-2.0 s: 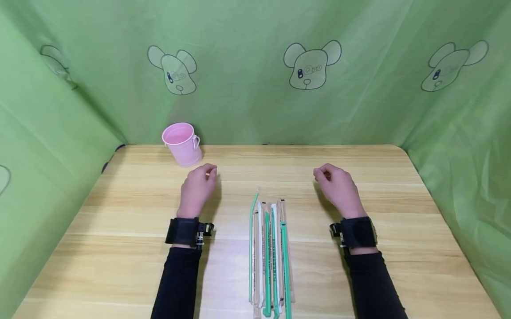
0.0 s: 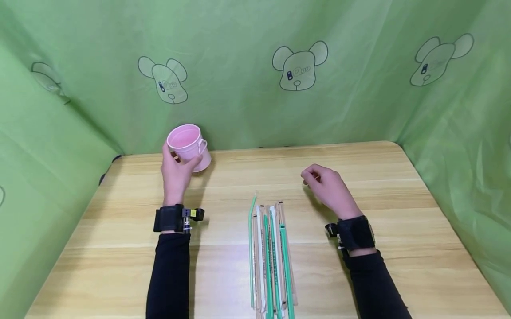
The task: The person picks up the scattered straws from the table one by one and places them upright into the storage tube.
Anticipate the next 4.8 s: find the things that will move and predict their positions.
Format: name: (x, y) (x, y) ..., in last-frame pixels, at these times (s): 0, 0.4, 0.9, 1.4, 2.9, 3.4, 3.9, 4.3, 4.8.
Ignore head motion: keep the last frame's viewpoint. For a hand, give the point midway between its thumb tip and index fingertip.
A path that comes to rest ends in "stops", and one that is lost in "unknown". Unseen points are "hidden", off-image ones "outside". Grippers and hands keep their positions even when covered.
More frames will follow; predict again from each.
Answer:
pink plastic bucket: (188, 148) (232, 150) (269, 166) (275, 171) stops
thin green straw in clear wrapper: (251, 251) (251, 251) (251, 251) (251, 251) (248, 249) (245, 230) (237, 191) (240, 166) (228, 158)
left hand: (189, 148) (231, 150) (269, 165) (273, 171) (254, 213) (251, 196) (239, 171) (237, 161) (232, 158)
right hand: (305, 176) (302, 176) (295, 178) (292, 182) (293, 182) (293, 181) (290, 187) (287, 191) (286, 192)

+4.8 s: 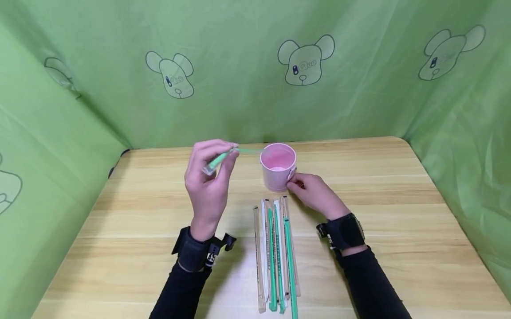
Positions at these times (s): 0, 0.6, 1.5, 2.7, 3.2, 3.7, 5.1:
thin green straw in clear wrapper: (232, 152) (257, 159) (262, 164) stops
brown paper-wrapped straw: (292, 246) (292, 246) (289, 246) (296, 241) (296, 244) (289, 237) (317, 152)
left hand: (237, 151) (258, 157) (254, 187) (259, 201) stops
right hand: (290, 186) (285, 191) (292, 206) (284, 201) (283, 205) (280, 203) (337, 140)

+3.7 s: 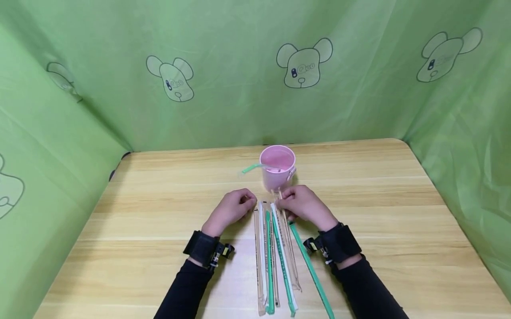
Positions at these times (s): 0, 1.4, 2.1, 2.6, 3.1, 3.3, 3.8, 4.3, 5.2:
brown paper-wrapped straw: (289, 239) (316, 153) (301, 158) (293, 164) stops
brown paper-wrapped straw: (259, 262) (259, 262) (259, 261) (255, 249) (237, 234) (234, 235) (231, 234) (240, 202) (226, 163)
left hand: (258, 202) (257, 202) (263, 209) (259, 202) (255, 204) (253, 205) (246, 206) (246, 177) (211, 151)
right hand: (280, 204) (335, 142) (312, 150) (299, 156) (295, 163) (294, 164) (295, 164) (295, 166) (294, 182)

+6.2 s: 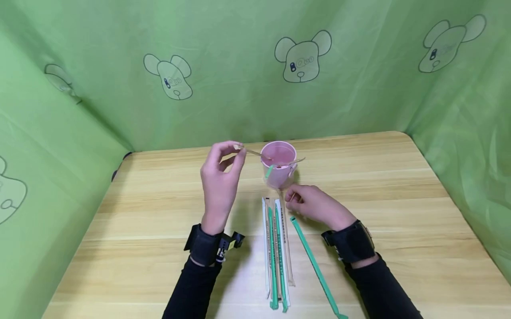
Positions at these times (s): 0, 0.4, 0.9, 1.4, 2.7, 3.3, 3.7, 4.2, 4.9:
wide green wrapped straw: (315, 267) (316, 267) (309, 259) (317, 250) (314, 217) (315, 176) (321, 161) (313, 142) (290, 160)
left hand: (244, 149) (253, 156) (248, 156) (252, 162) (260, 173) (265, 179) (265, 185) (268, 200) (268, 206)
right hand: (289, 202) (288, 214) (289, 203) (292, 205) (290, 187) (324, 148) (336, 141) (335, 124) (288, 149)

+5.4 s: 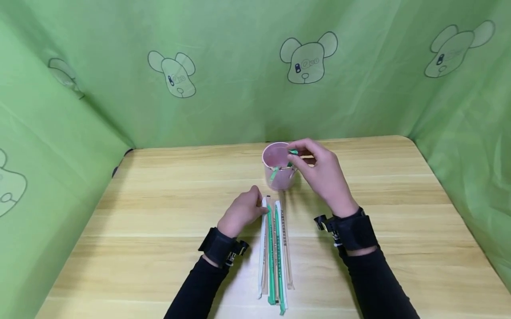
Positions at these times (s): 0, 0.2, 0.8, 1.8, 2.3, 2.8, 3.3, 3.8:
white paper-wrapped straw: (262, 247) (261, 247) (252, 243) (243, 187) (236, 155) (255, 160) (267, 165) (269, 165)
white paper-wrapped straw: (283, 253) (283, 253) (283, 253) (283, 253) (283, 253) (283, 253) (283, 253) (293, 251)
brown paper-wrapped straw: (266, 245) (266, 245) (256, 242) (262, 240) stops
brown paper-wrapped straw: (286, 241) (286, 241) (286, 241) (286, 241) (286, 241) (286, 241) (286, 241) (296, 239)
left hand: (267, 208) (266, 210) (263, 212) (247, 163) (230, 149) (249, 156) (261, 170) (260, 186)
right hand: (291, 153) (291, 152) (289, 152) (299, 158) (309, 165) (298, 180) (285, 194) (279, 202)

